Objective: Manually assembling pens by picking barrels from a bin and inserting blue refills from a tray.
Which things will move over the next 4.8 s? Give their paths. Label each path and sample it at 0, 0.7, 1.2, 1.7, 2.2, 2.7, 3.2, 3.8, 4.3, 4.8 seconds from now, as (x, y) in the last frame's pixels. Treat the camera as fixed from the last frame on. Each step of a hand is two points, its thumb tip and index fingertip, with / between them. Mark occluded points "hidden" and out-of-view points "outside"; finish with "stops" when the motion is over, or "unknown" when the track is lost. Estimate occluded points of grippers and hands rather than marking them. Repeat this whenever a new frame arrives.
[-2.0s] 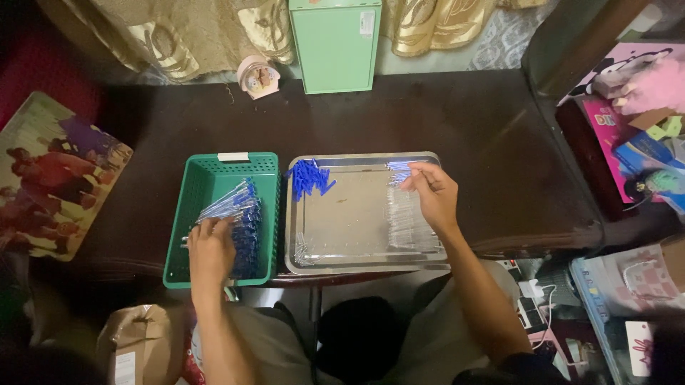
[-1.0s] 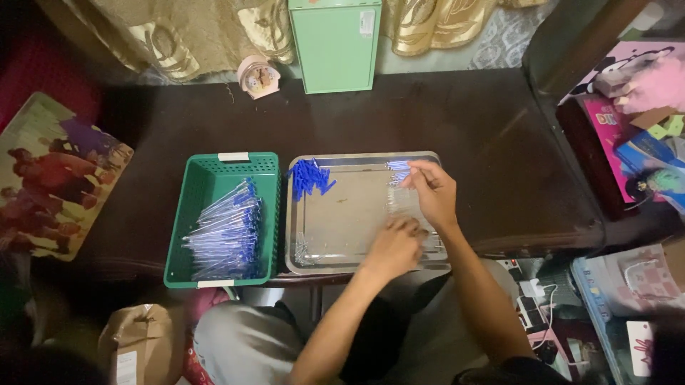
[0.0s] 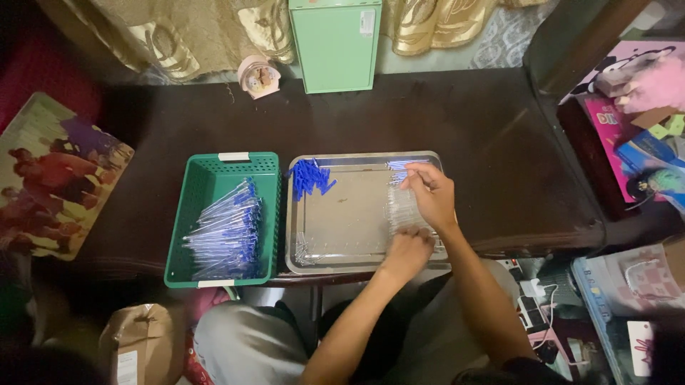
clear pen barrel: hidden (309, 216) (296, 210) (296, 211) (302, 215) (308, 217) (314, 221) (315, 222) stops
left hand: (426, 245)/(427, 246) (308, 223)/(318, 209) (296, 216)/(302, 206) (300, 218)/(303, 207) (304, 220)/(308, 209) (312, 223)/(316, 212) (315, 228)/(320, 217) (316, 228)/(322, 218) stops
right hand: (410, 175)/(403, 166) (356, 227)/(345, 220) (324, 263)/(313, 246) (321, 262)/(321, 254) (320, 262)/(323, 258) (324, 251)/(323, 247) (324, 255)/(323, 251) (327, 261)/(325, 261) (342, 218)/(335, 214) (337, 225)/(332, 219)

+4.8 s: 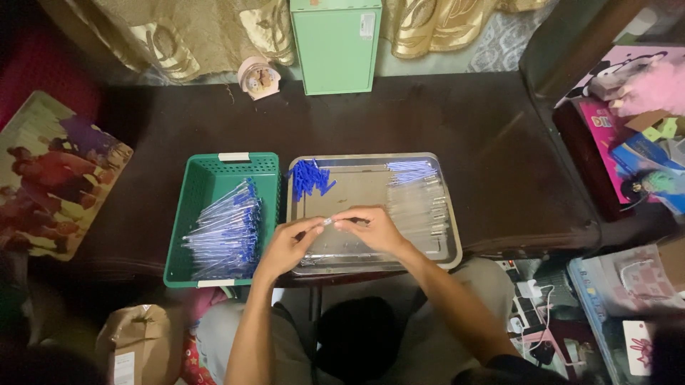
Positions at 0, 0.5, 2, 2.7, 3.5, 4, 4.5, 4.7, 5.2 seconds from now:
clear pen barrel: (320, 224) (321, 226) (306, 218) (305, 222) (311, 226) (313, 229) stops
blue ink refill: hidden hidden hidden hidden (361, 209) (350, 222) (351, 222) (351, 222) (342, 223)
right hand: (338, 225)/(333, 219) (337, 226)/(331, 218) (408, 172)/(404, 171) (410, 179)/(409, 171) (355, 212)/(351, 208) (348, 226)/(340, 223) (349, 227)/(342, 225) (350, 227)/(343, 225) (346, 229)/(340, 207)

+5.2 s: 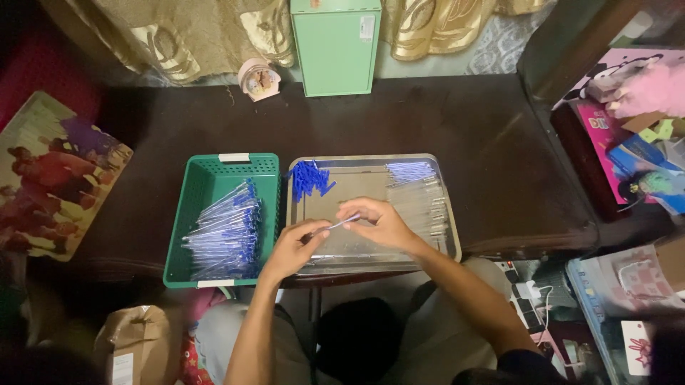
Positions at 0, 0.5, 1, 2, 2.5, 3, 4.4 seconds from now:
blue plastic pen plunger: (329, 188) (329, 188) (329, 188) (336, 211) (336, 219) (336, 219) (331, 231)
right hand: (347, 229)/(340, 207) (351, 214)/(344, 194) (345, 197)/(337, 183) (345, 211)/(343, 211) (347, 217)/(343, 219) (347, 216)/(344, 217) (344, 232)/(339, 225)

